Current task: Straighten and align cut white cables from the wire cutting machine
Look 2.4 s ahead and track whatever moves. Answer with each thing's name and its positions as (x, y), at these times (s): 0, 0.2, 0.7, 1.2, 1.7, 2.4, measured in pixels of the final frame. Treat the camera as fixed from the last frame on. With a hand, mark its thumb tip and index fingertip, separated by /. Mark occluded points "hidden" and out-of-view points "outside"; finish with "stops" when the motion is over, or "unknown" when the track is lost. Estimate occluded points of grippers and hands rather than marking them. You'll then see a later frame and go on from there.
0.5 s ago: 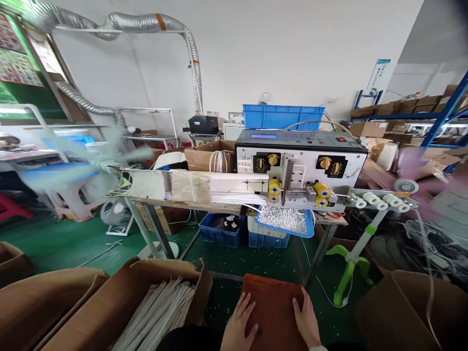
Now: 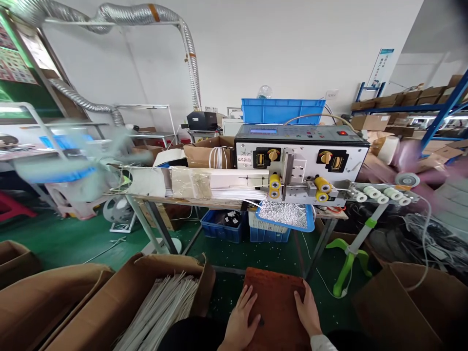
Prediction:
left hand: (255, 315)/(258, 294) (255, 314)/(258, 295) (255, 314)/(257, 294) (254, 312)/(255, 294) (246, 301)/(238, 292) (246, 297)/(240, 299)

